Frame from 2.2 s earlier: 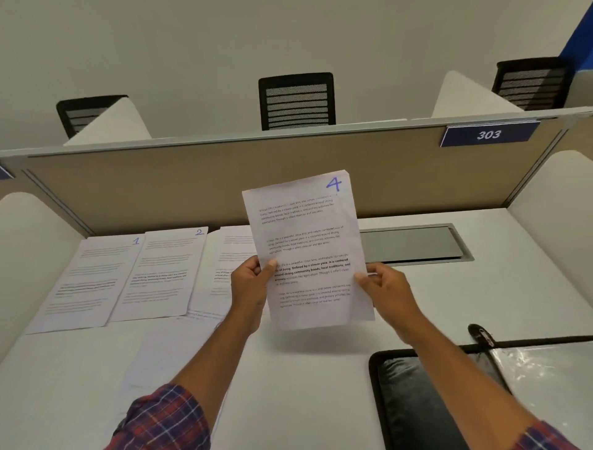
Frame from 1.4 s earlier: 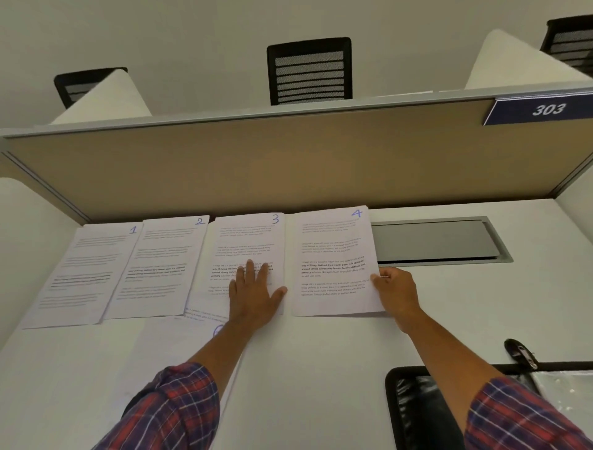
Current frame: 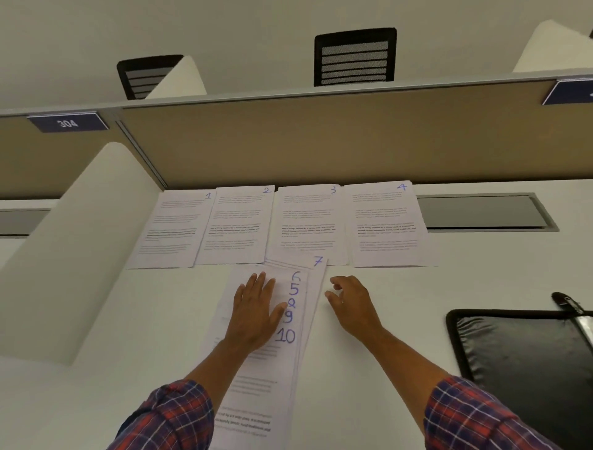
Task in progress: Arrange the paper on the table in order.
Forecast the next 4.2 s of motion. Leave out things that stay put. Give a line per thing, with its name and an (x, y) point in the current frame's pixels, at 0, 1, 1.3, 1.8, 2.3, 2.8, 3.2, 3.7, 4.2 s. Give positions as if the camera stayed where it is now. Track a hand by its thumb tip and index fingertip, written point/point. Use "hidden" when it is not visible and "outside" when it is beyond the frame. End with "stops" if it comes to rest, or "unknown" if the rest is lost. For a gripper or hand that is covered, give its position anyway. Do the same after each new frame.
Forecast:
printed sheet numbered 5: (287, 290) (272, 289) (285, 301) (311, 272) (373, 265) (435, 241) (492, 223) (485, 228) (483, 228)
left hand: (283, 303)/(269, 280) (265, 321)/(260, 295) (264, 324)/(259, 297) (276, 300)/(266, 271) (325, 266)/(332, 262) (405, 245)/(409, 241) (429, 251)/(412, 234) (439, 263)/(413, 247) (450, 263)/(416, 240)
right hand: (327, 293)/(330, 282) (303, 270)/(305, 276) (320, 245)/(322, 250) (373, 217)/(375, 222) (449, 230)/(447, 226) (504, 285)/(497, 284) (543, 257)/(538, 257) (534, 250)/(528, 250) (520, 250)/(541, 246)

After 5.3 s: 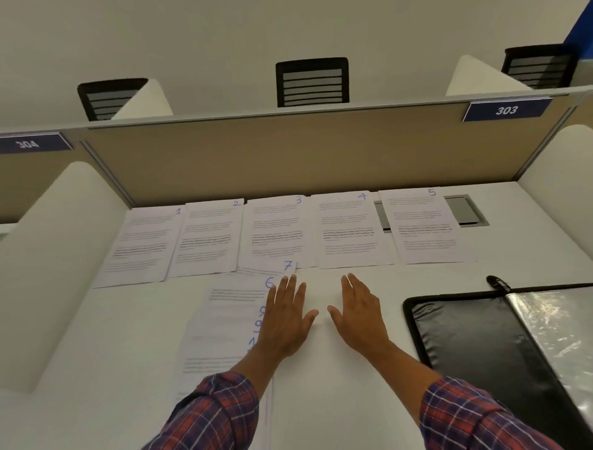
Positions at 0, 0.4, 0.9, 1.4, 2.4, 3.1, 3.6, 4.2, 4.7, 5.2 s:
printed sheet numbered 6: (241, 293) (241, 293) (242, 293) (255, 303) (383, 273) (462, 236) (501, 222) stops
left hand: (315, 309)/(301, 281) (255, 319)/(243, 294) (246, 324)/(238, 302) (245, 327)/(238, 304) (350, 270)/(351, 261) (442, 241)/(444, 233) (494, 244)/(476, 218) (511, 258)/(487, 238) (509, 260)/(482, 237) (432, 286)/(409, 257)
right hand: (330, 304)/(347, 277) (279, 306)/(290, 288) (266, 292)/(274, 295) (282, 272)/(283, 280) (439, 227)/(433, 233) (522, 265)/(517, 265) (558, 242)/(549, 242) (541, 235)/(551, 234) (521, 259)/(547, 241) (447, 287)/(464, 266)

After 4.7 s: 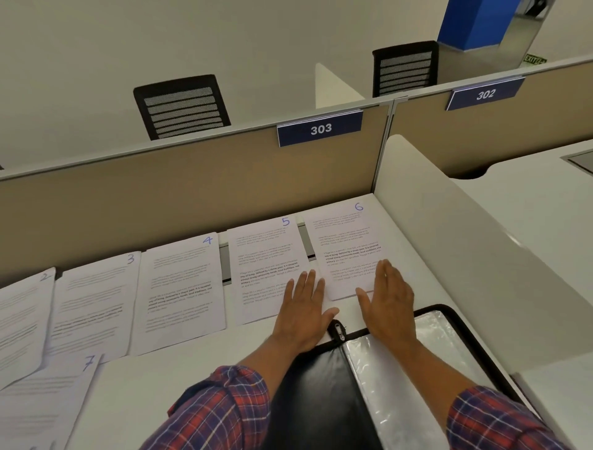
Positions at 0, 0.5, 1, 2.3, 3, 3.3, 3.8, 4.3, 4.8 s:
printed sheet numbered 7: (46, 399) (46, 399) (46, 399) (43, 421) outside outside outside outside outside
left hand: (335, 308)/(318, 276) (230, 374)/(219, 329) outside/(51, 416) outside outside outside outside outside outside
right hand: (359, 295)/(382, 269) (258, 364)/(285, 325) outside/(122, 403) (67, 403)/(73, 411) outside outside outside outside outside

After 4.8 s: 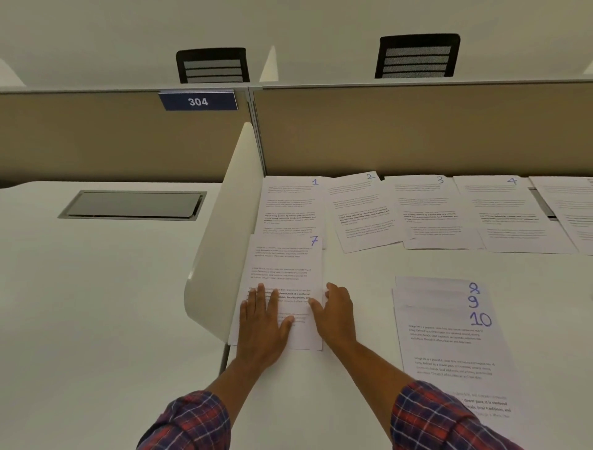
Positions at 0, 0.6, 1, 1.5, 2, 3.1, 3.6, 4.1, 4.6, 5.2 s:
printed sheet numbered 8: (445, 286) (445, 286) (445, 286) (445, 286) (442, 280) (550, 235) (420, 249) (374, 290) (367, 297) (361, 294)
left hand: (290, 316)/(271, 287) (303, 310)/(285, 287) (371, 314)/(352, 285) (437, 337)/(404, 297) (447, 337)/(408, 297) (501, 255)/(493, 249) (392, 264)/(390, 260) (372, 305)/(351, 277) (367, 305)/(349, 283) (369, 230)/(358, 214)
right hand: (312, 299)/(324, 290) (323, 307)/(335, 288) (395, 313)/(404, 296) (489, 305)/(497, 298) (488, 283)/(506, 288) outside (475, 268)/(469, 266) (411, 294)/(409, 300) (399, 265)/(411, 255) (364, 283)/(380, 262)

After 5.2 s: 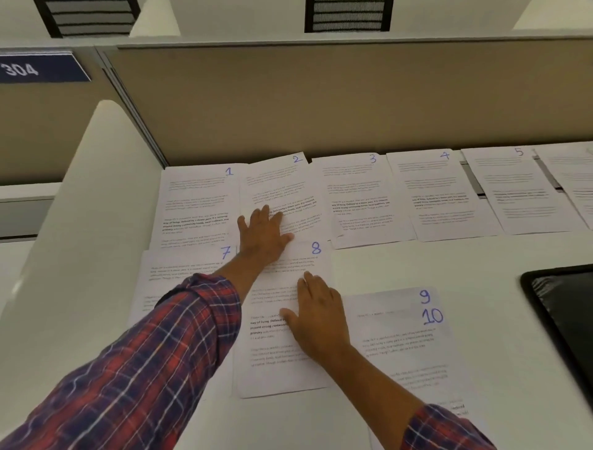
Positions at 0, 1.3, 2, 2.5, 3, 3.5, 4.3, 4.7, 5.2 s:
printed sheet numbered 9: (389, 300) (389, 300) (395, 296) (398, 255) (380, 245) (390, 301) stops
printed sheet numbered 10: (408, 371) (408, 371) (408, 371) (424, 346) (394, 327) (391, 329) (394, 328) (411, 318) (458, 295)
left hand: (291, 232)/(279, 211) (346, 300)/(330, 265) (403, 343)/(372, 303) (386, 296)/(346, 269) (376, 298)/(345, 267) (373, 299)/(342, 270) (368, 297)/(342, 268) (370, 273)/(337, 251) (418, 279)/(407, 259)
right hand: (282, 304)/(303, 272) (391, 305)/(407, 286) (433, 300)/(462, 309) (450, 247)/(448, 251) (412, 237)/(414, 242) (409, 283)/(416, 262) (429, 314)/(435, 323) (458, 303)/(450, 301) (509, 288)/(503, 282)

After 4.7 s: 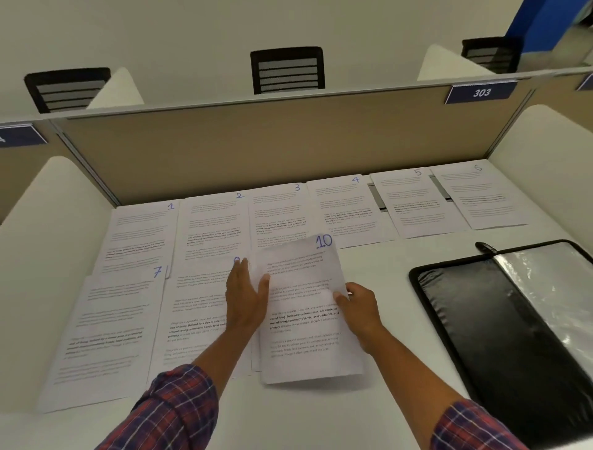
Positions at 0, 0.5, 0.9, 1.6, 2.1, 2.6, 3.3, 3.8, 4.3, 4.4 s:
printed sheet numbered 10: (306, 311) (346, 289) (365, 288) (377, 289) stops
open black zip folder: (519, 329) (519, 329) (519, 329) (514, 324) (503, 323) (489, 314) (489, 314) (489, 314) hidden hidden
left hand: (266, 274)/(243, 259) (307, 277)/(300, 261) (340, 277)/(325, 262) (378, 297)/(347, 275) (375, 296)/(344, 274) (375, 292)/(345, 272) (347, 310)/(317, 290) (244, 303)/(222, 282) (151, 271)/(135, 257) (142, 262)/(126, 249)
right hand: (338, 293)/(333, 292) (383, 277)/(380, 274) (419, 266)/(415, 255) (420, 278)/(420, 265) (414, 267)/(416, 260) (414, 277)/(415, 257) (371, 314)/(379, 284) (256, 303)/(274, 276) (170, 272)/(188, 249) (166, 263)/(181, 247)

